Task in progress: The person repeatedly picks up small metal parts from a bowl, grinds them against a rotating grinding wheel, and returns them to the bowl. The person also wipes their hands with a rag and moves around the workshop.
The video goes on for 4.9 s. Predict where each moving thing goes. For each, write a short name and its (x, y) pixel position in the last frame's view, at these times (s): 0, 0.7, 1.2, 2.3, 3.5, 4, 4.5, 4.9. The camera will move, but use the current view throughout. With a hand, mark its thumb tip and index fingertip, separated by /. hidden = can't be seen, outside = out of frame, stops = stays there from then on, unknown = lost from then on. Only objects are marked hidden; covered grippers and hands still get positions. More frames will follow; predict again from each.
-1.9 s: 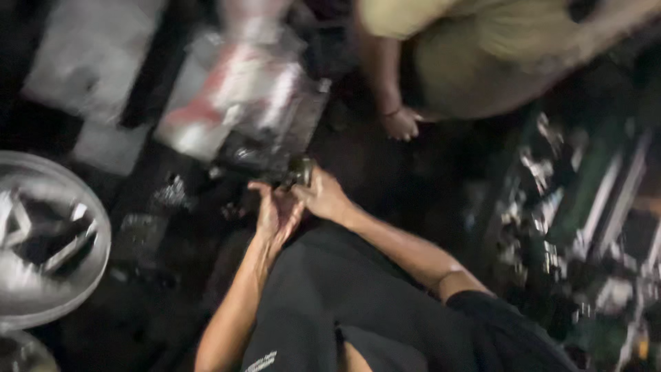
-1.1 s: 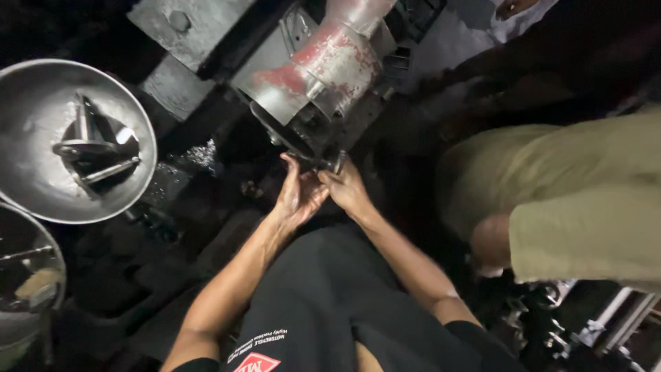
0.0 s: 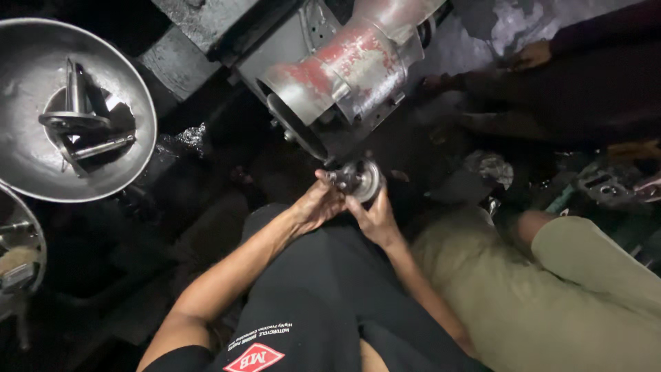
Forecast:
steel crankshaft half (disc with shaft): (358, 180) (342, 169) (306, 164) (305, 198) outside outside outside outside
dark-handled brush with tan bristles: (17, 275) (17, 275) (17, 275) (17, 275) outside outside outside outside
left hand: (322, 176)/(356, 172) (304, 153)/(345, 161) (279, 153)/(315, 147) (317, 175)/(322, 187) outside outside outside outside
right hand: (350, 197)/(367, 165) (333, 177)/(332, 164) (312, 170)/(309, 160) (304, 185)/(311, 173) outside outside outside outside

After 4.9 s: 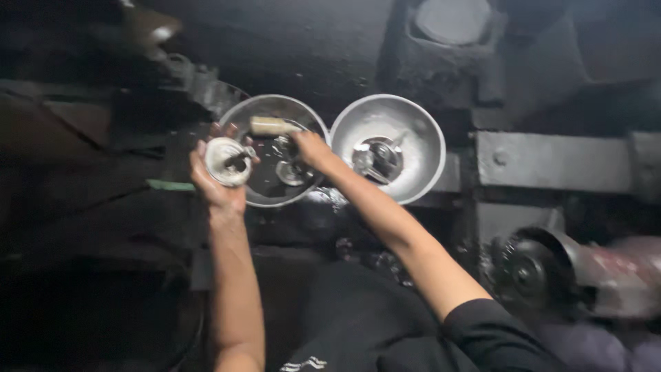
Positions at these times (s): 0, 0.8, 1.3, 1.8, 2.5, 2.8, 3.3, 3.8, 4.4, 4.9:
steel crankshaft half (disc with shaft): (227, 161) (324, 139) (357, 131) (373, 150) (364, 154) stops
steel crankshaft half (disc with shaft): (292, 170) (292, 170) (292, 170) (292, 170) (302, 167) (297, 151) (380, 120) (418, 132) (416, 196) (459, 310)
dark-handled brush with tan bristles: (288, 147) (336, 120) (399, 175) (390, 190) (387, 188) (390, 189) (375, 188) stops
left hand: (198, 146)/(220, 127) (313, 100)/(341, 100) (359, 112)/(362, 114) (373, 146)/(364, 142) (296, 155)/(297, 156) (270, 139)/(273, 129) (328, 148)/(333, 134) (334, 151)/(344, 150) (393, 184)/(404, 189) (459, 303)/(460, 302)
right hand: (299, 151)/(291, 138) (350, 127)/(349, 118) (410, 187)/(404, 176) (386, 197)/(387, 189) (392, 182)/(387, 178) (354, 177)/(353, 169) (380, 131)/(381, 120) (421, 141)/(428, 145) (434, 223)/(429, 203) (457, 318)/(446, 302)

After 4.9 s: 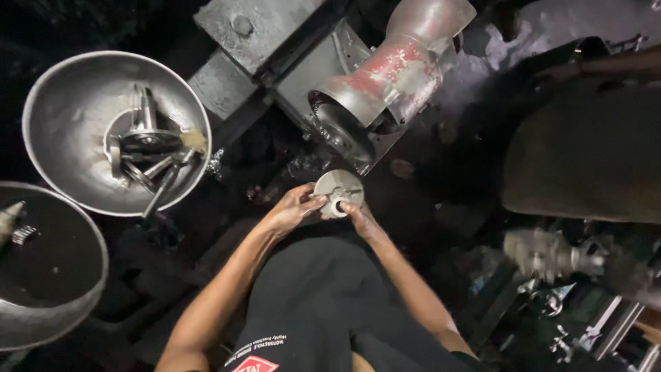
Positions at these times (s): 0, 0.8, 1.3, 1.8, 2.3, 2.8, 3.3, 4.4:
steel crankshaft half (disc with shaft): (339, 193) (358, 165) (341, 171) (363, 164) (365, 169) (368, 170) (370, 190) (348, 163)
left hand: (326, 199)/(330, 192) (348, 177)/(355, 175) (333, 187)/(336, 170) (349, 173)/(358, 172) (351, 171)/(358, 170) (359, 173)/(367, 173) (347, 191)/(358, 193) (331, 164)/(340, 166)
right hand: (341, 203)/(328, 194) (357, 178)/(352, 161) (344, 188)/(329, 180) (367, 172)/(349, 165) (366, 173)/(348, 167) (368, 175)/(355, 171) (365, 197)/(355, 187) (342, 169)/(330, 160)

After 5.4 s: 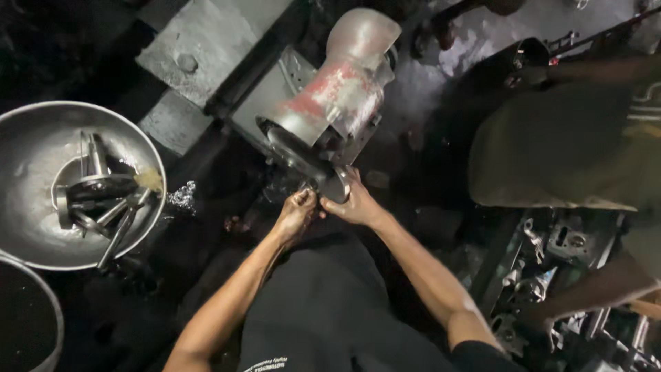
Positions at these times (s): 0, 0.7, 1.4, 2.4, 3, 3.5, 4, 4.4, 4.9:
steel crankshaft half (disc with shaft): (333, 184) (350, 191) (340, 187) (324, 188) (341, 184) (341, 186) (335, 201) (330, 195) (326, 192)
left hand: (317, 195)/(322, 202) (327, 199)/(333, 196) (317, 196)/(323, 196) (314, 208)/(314, 204) (325, 206)/(325, 199) (322, 200)/(325, 195) (321, 209)/(322, 202) (322, 200)/(320, 203) (321, 200)/(326, 200)
right hand: (324, 204)/(328, 172) (341, 196)/(341, 180) (327, 200)/(324, 193) (315, 204)/(342, 171) (325, 205)/(342, 176) (328, 200)/(338, 170) (350, 202)/(323, 200) (348, 193)/(319, 190) (345, 190)/(326, 187)

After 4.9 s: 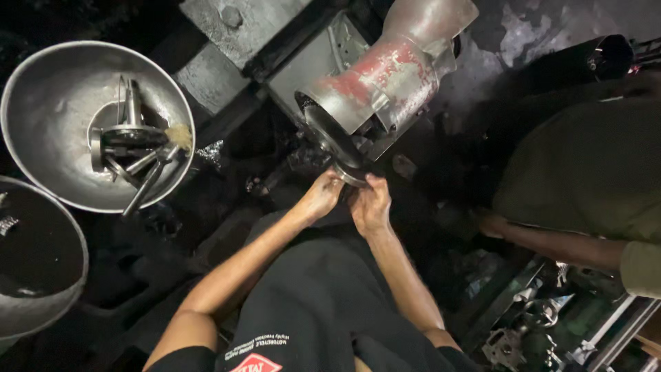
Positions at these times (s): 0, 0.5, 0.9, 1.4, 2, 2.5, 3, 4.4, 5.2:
steel crankshaft half (disc with shaft): (353, 175) (367, 174) (370, 209) (340, 178) (349, 173) (360, 170) (330, 183) (330, 186) (357, 182)
left hand: (346, 181)/(351, 182) (348, 179)/(353, 170) (338, 209)/(352, 195) (323, 185)/(329, 173) (338, 179)/(336, 183) (341, 181)/(347, 174) (317, 202)/(312, 180) (334, 199)/(329, 183) (353, 195)/(349, 178)
right hand: (374, 177)/(354, 170) (355, 193)/(377, 157) (412, 196)/(363, 190) (353, 178)/(349, 196) (357, 173)/(347, 183) (371, 168)/(367, 186) (349, 179)/(340, 203) (350, 187)/(346, 203) (367, 182)/(362, 196)

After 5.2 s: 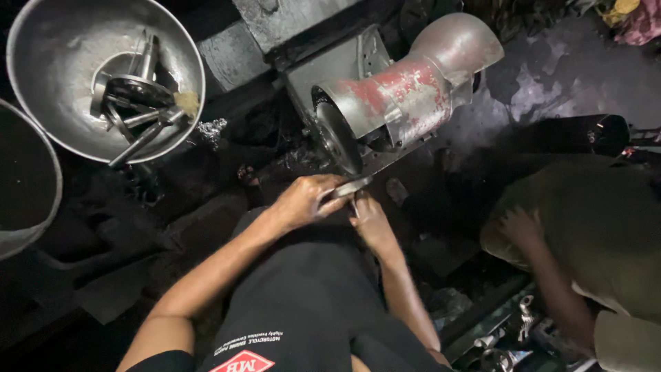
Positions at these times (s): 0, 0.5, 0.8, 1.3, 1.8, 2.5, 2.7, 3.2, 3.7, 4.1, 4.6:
steel crankshaft half (disc with shaft): (349, 188) (324, 178) (320, 176) (329, 175) (321, 178) (329, 184) (320, 182) (333, 178) (322, 181) (332, 179) (321, 182)
left hand: (342, 199)/(342, 182) (317, 194)/(317, 179) (317, 189)/(314, 182) (333, 181)/(321, 176) (317, 194)/(316, 183) (329, 195)/(326, 182) (316, 200)/(316, 180) (338, 184)/(322, 180) (317, 199)/(313, 185) (337, 185)/(323, 177) (318, 198)/(314, 186)
right hand: (359, 190)/(351, 203) (340, 183)/(329, 202) (340, 183)/(327, 199) (342, 182)/(335, 197) (340, 187)/(330, 201) (344, 188)/(337, 200) (342, 190)/(333, 201) (348, 185)/(346, 199) (339, 188)/(328, 200) (345, 186)/(343, 202) (339, 189)/(332, 199)

